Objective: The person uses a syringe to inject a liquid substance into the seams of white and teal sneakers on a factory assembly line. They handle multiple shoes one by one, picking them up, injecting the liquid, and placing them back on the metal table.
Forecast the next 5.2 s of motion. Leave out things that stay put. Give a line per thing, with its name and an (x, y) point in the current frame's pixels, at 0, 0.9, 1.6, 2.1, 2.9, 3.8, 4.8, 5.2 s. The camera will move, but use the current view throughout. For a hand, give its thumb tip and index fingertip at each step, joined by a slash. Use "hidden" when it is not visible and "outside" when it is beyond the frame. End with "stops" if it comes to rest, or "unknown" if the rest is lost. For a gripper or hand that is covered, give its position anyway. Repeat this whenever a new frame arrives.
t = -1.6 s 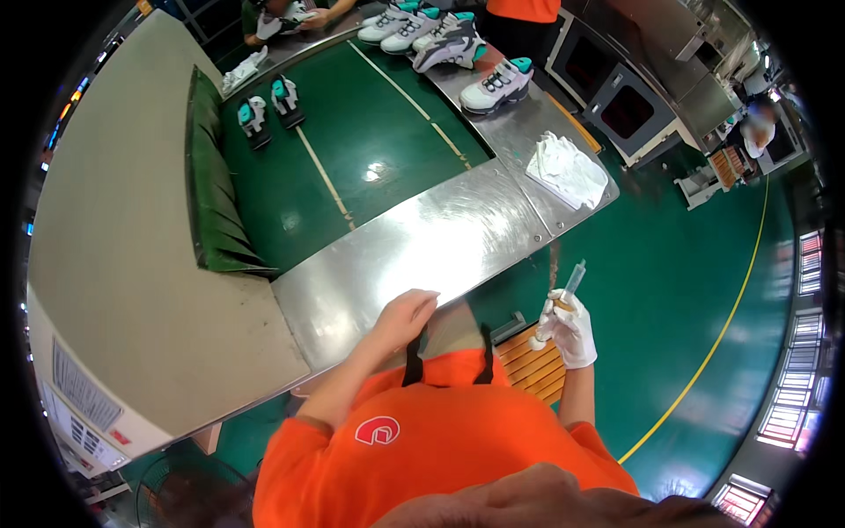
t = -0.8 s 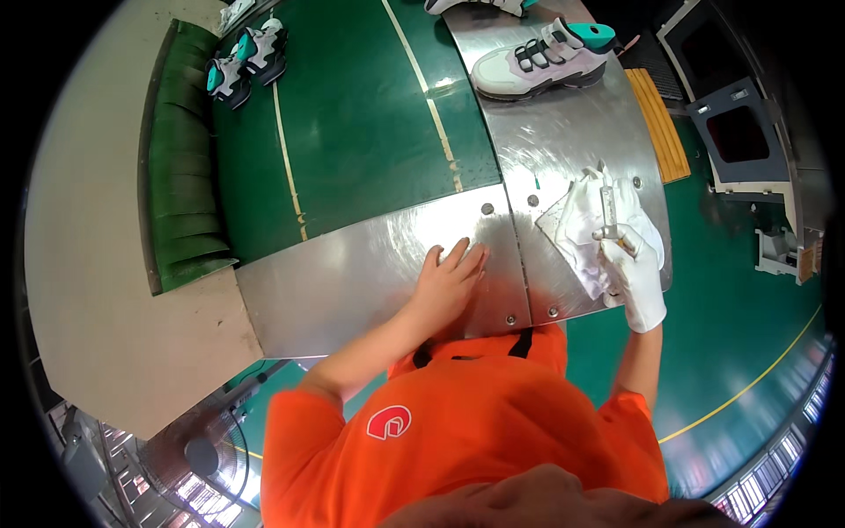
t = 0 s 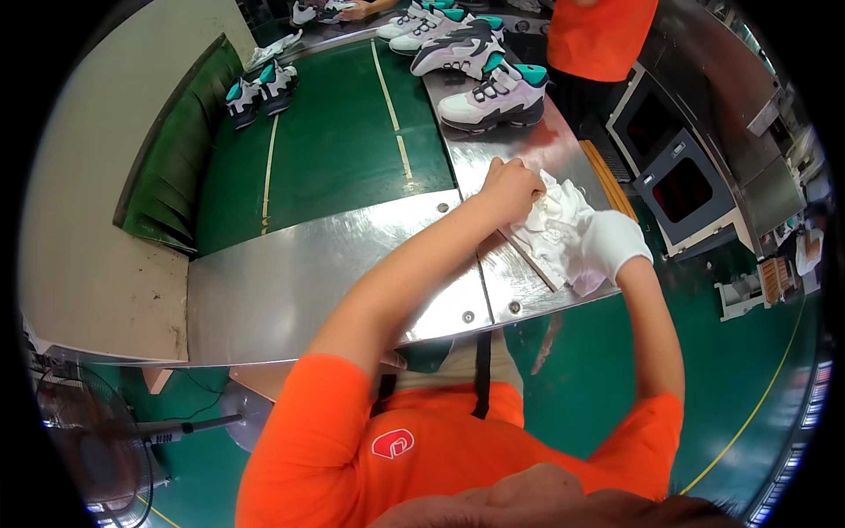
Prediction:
clear syringe with amber finger grip: hidden hidden (419, 233) (382, 250) (382, 278) (398, 282) stops
green syringe needle tip: hidden hidden (377, 250) (369, 271) hidden (306, 232) hidden hidden
left hand: (528, 196)/(539, 192) (471, 243)/(466, 240) (371, 248)/(384, 264) (369, 284)/(378, 279) (392, 304)/(392, 293) (299, 239)/(326, 221) (330, 228)/(354, 225) (374, 281)/(388, 282)
right hand: (578, 242)/(587, 240) (494, 224)/(497, 231) (398, 229)/(399, 240) (390, 273)/(393, 245) (408, 248)/(415, 279) (393, 322)/(395, 264) (393, 315)/(392, 264) (392, 311)/(400, 261)

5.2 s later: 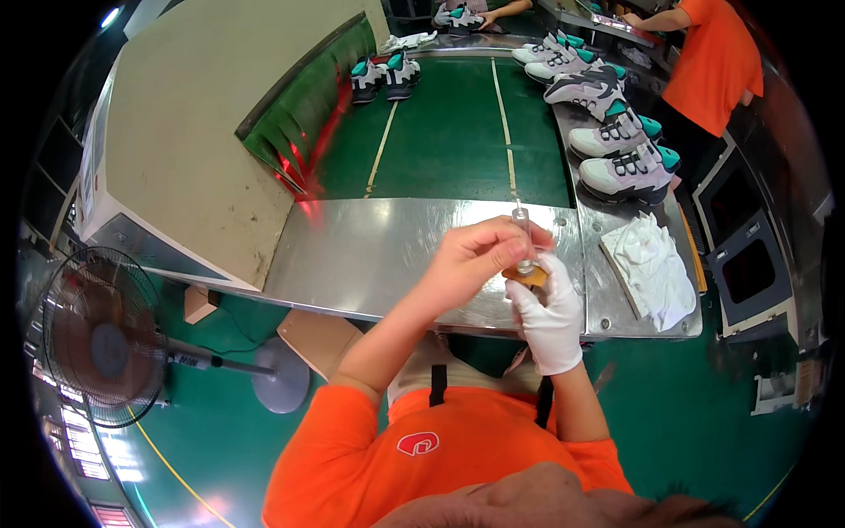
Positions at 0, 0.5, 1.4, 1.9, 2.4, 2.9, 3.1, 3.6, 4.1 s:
clear syringe with amber finger grip: (524, 257) (434, 262) (529, 261) (508, 263) (516, 255) (515, 287) (511, 254) (519, 262) (509, 233)
left hand: (519, 249)/(525, 256) (499, 292)/(507, 281) (468, 195)/(492, 206) (473, 194)/(494, 205) (490, 197)/(503, 201) (492, 226)/(514, 245) (483, 194)/(501, 204) (496, 205)/(516, 220) (483, 171)/(501, 177)
right hand: (508, 291)/(524, 250) (536, 261)/(533, 273) (511, 294)/(526, 248) (499, 301)/(511, 253) (511, 286)/(522, 245) (519, 321)/(501, 298) (513, 284)/(507, 254) (515, 298)/(506, 271) (498, 257)/(516, 212)

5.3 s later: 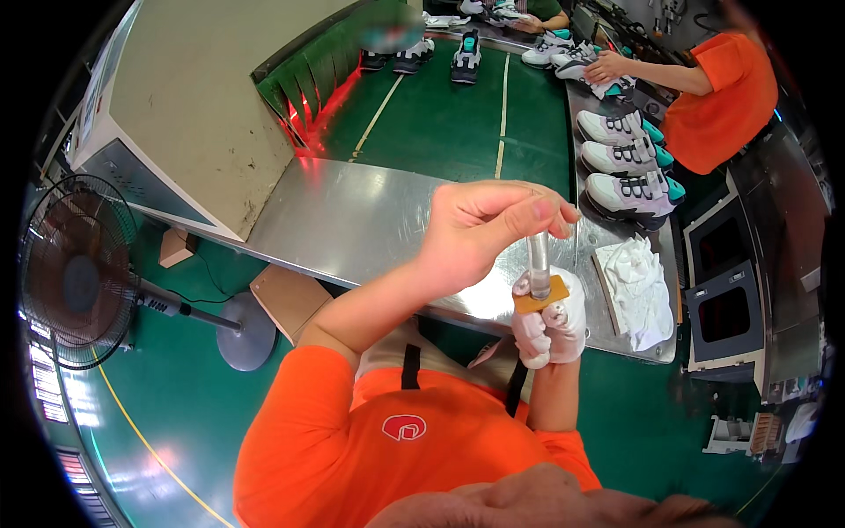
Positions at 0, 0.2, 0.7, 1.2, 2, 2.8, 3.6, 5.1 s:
clear syringe with amber finger grip: (540, 277) (547, 264) (596, 266) (610, 257) (667, 220) (661, 231) (698, 195) (707, 203)
green syringe needle tip: hidden hidden (613, 188) (647, 167) (716, 160) (700, 156) (734, 142) (740, 148)
left hand: (543, 204)/(554, 235) (550, 200)/(571, 209) (612, 236)/(621, 228) (625, 208)/(646, 209) (614, 186)/(644, 191) (666, 206)/(702, 195) (512, 245)/(522, 224) (507, 257)/(521, 244)
right hand: (556, 309)/(514, 289) (561, 295)/(524, 274) (565, 311)/(605, 257) (537, 388)/(607, 251) (614, 276)/(645, 218) (604, 284)/(622, 240) (648, 253)/(665, 204) (657, 256)/(684, 207)

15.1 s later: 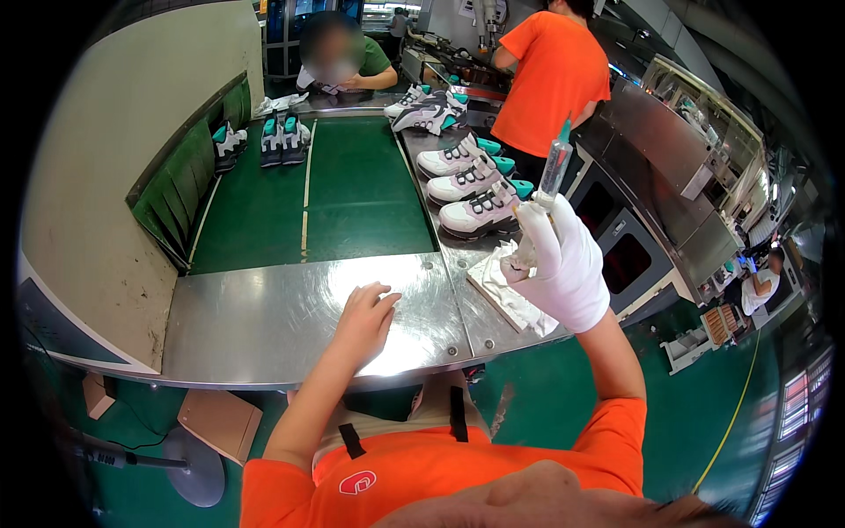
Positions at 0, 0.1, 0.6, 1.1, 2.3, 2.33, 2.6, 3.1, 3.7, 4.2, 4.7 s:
clear syringe with amber finger grip: (547, 190) (547, 191) (549, 192) (547, 231) (526, 306) (527, 305) (533, 308) (540, 317) (540, 320) (521, 358) (510, 318)
green syringe needle tip: (565, 131) (567, 132) (567, 133) (561, 178) (505, 281) (507, 279) (509, 282) (514, 294) (514, 297) (520, 319) (530, 283)
white cloth rag: (510, 297) (510, 297) (510, 297) (510, 297) (541, 275) (542, 275) (540, 280) (531, 282) (533, 286) (518, 285) (518, 285)
left hand: (390, 312)/(396, 298) (390, 312)/(397, 298) (391, 312)/(396, 300) (389, 315)/(394, 304) (490, 280)/(494, 270) (492, 283)/(495, 273) (497, 288)/(499, 281) (502, 286)/(500, 279) (499, 286)/(504, 283) (419, 335)/(424, 313) (440, 352)/(446, 321)
right hand: (528, 248)/(518, 208) (529, 249)/(518, 210) (529, 253)/(520, 211) (518, 294)/(534, 238) (550, 347)/(525, 304) (554, 344)/(526, 303) (575, 338)/(537, 305) (588, 357)/(570, 336) (584, 349)/(571, 340) (502, 411)/(518, 345) (469, 361)/(510, 310)

